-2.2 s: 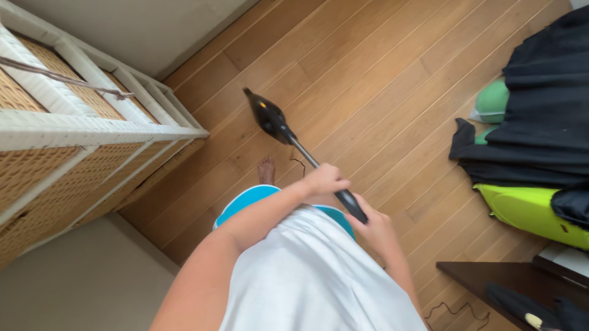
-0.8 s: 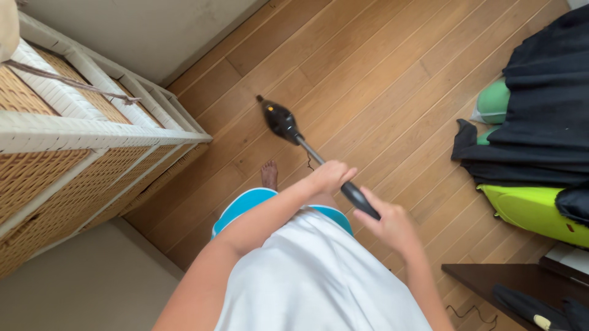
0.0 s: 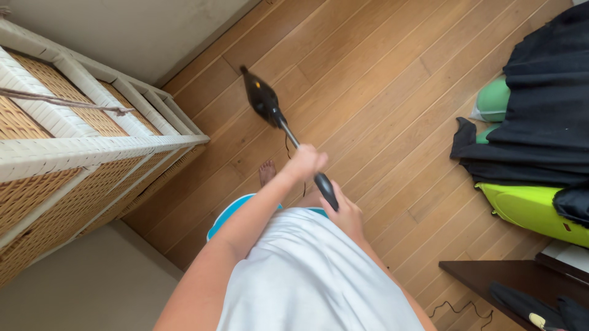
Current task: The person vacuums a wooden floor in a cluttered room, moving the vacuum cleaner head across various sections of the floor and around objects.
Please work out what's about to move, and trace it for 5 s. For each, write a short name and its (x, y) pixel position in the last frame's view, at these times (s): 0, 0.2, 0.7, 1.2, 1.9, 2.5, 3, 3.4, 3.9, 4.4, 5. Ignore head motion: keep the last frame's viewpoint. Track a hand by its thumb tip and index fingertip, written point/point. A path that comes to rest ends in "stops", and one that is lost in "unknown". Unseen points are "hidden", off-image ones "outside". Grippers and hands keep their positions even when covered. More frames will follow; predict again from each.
black stick vacuum cleaner: (284, 127) (276, 96) (294, 61) (300, 58) (280, 63) (274, 105) (317, 143) (297, 108) (306, 141) (316, 63) (346, 16)
left hand: (321, 161)/(317, 161) (305, 131)/(283, 128) (328, 117)/(318, 117) (327, 110)/(302, 97) (297, 106)/(296, 109) (311, 143)/(294, 126) (330, 194)/(343, 177) (307, 152)/(310, 143) (336, 181)/(338, 178) (330, 108)/(332, 110) (346, 65)/(346, 63)
right hand: (320, 200)/(332, 180) (305, 167)/(317, 149) (313, 131)/(323, 123) (317, 126)/(322, 121) (298, 138)/(298, 122) (310, 177)/(319, 163) (354, 227)/(363, 216) (323, 190)/(328, 170) (367, 221)/(371, 202) (351, 134)/(360, 120) (371, 85)/(371, 74)

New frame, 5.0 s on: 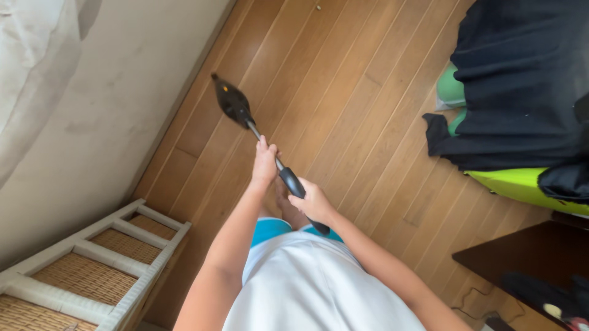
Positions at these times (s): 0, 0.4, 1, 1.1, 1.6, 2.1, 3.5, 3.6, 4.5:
black stick vacuum cleaner: (252, 126) (256, 93) (264, 31) (264, 30) (253, 61) (240, 102) (240, 97) (234, 105) (300, 86)
left hand: (275, 155)/(274, 153) (281, 127)/(281, 124) (288, 75)/(288, 72) (287, 72)/(286, 70) (280, 103)/(276, 101) (279, 131)/(276, 133) (274, 130)/(273, 131) (267, 138)/(269, 136) (312, 128)/(307, 123)
right hand: (290, 199)/(289, 182) (293, 157)/(297, 149) (291, 91)/(299, 85) (287, 91)/(296, 82) (293, 130)/(293, 101) (302, 160)/(295, 132) (305, 151)/(289, 126) (301, 157)/(285, 132) (318, 152)/(330, 130)

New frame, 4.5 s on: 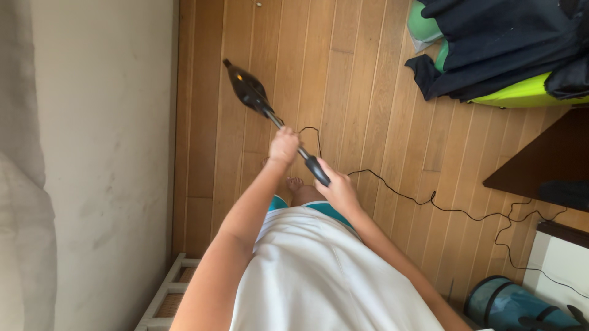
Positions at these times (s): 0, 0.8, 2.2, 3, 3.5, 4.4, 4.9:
black stick vacuum cleaner: (273, 118) (234, 141) (215, 69) (203, 23) (222, 29) outside outside
left hand: (301, 144)/(295, 140) (267, 161)/(269, 154) (251, 102)/(250, 105) (223, 80)/(208, 69) (244, 96)/(257, 102) (230, 3)/(234, 10) outside
right hand: (316, 181)/(319, 157) (295, 193)/(294, 168) (261, 141)/(258, 114) (227, 87)/(214, 108) (244, 101)/(246, 88) outside/(228, 22) outside

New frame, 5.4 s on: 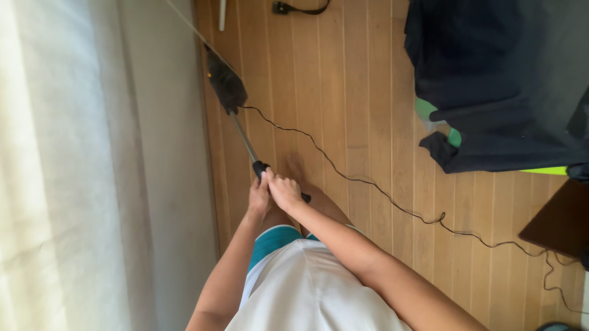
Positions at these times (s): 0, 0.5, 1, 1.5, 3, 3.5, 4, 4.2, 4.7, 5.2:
black stick vacuum cleaner: (233, 115) (214, 39) outside outside (305, 75) (334, 119) (369, 135) (351, 124) (291, 54) (279, 48)
thin white string: (187, 22) (187, 22) (187, 22) (187, 22) hidden hidden (179, 16) (127, 22) (131, 88) (158, 39)
left hand: (264, 172)/(269, 173) (239, 94)/(242, 97) (241, 47)/(241, 50) (251, 63)/(263, 66) (337, 122)/(326, 143) (178, 62)/(167, 17) outside outside (226, 109)/(204, 118) (261, 143)/(254, 151)
right hand: (269, 180)/(270, 169) (243, 102)/(247, 97) (241, 44)/(243, 43) (250, 59)/(250, 53) (362, 149)/(361, 130) (437, 182)/(422, 162) (464, 208)/(465, 192) (426, 199)/(427, 182) (327, 125)/(332, 113) (325, 119)/(328, 102)

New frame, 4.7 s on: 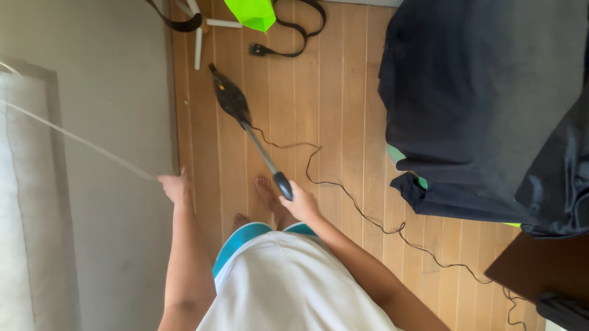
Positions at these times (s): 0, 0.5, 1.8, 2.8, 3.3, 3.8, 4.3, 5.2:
black stick vacuum cleaner: (247, 127) (241, 110) (268, 77) (329, 10) outside outside outside outside
thin white string: (87, 143) (120, 92) (120, 92) (120, 92) hidden hidden hidden hidden
left hand: (185, 167)/(162, 176) (220, 201)/(215, 207) (316, 126)/(314, 135) (380, 54)/(364, 72) (355, 7)/(345, 27) (325, 21)/(318, 34) (333, 17)/(321, 29) (321, 14)/(323, 17)
right hand: (280, 197)/(287, 183) (285, 181)/(289, 164) (307, 143)/(315, 135) (394, 65)/(393, 51) (376, 10)/outside (342, 28)/(336, 14) (345, 26)/(342, 11) (382, 20)/(377, 4)

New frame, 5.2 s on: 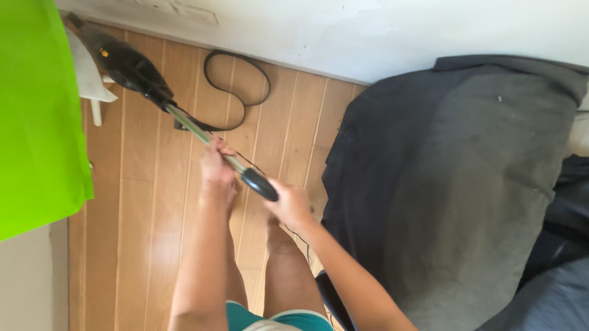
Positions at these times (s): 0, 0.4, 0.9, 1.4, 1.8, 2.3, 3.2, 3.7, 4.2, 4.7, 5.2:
black stick vacuum cleaner: (170, 109) (153, 102) (201, 119) (258, 170) (200, 195) (300, 240) (334, 230) (344, 241) (352, 223) (360, 199) (359, 210)
left hand: (217, 138)/(217, 144) (188, 129)/(188, 135) (236, 145)/(235, 150) (320, 210)/(315, 211) (259, 219)/(253, 228) (366, 292)/(357, 291) (371, 306)/(358, 301) (367, 315)/(356, 306) (362, 281)/(351, 275) (368, 251)/(357, 246) (372, 259)/(361, 253)
right hand: (265, 201)/(263, 178) (228, 184)/(229, 163) (278, 203)/(282, 183) (364, 273)/(358, 241) (291, 290)/(283, 264) outside outside outside outside (361, 330)/(372, 317) outside/(382, 330)

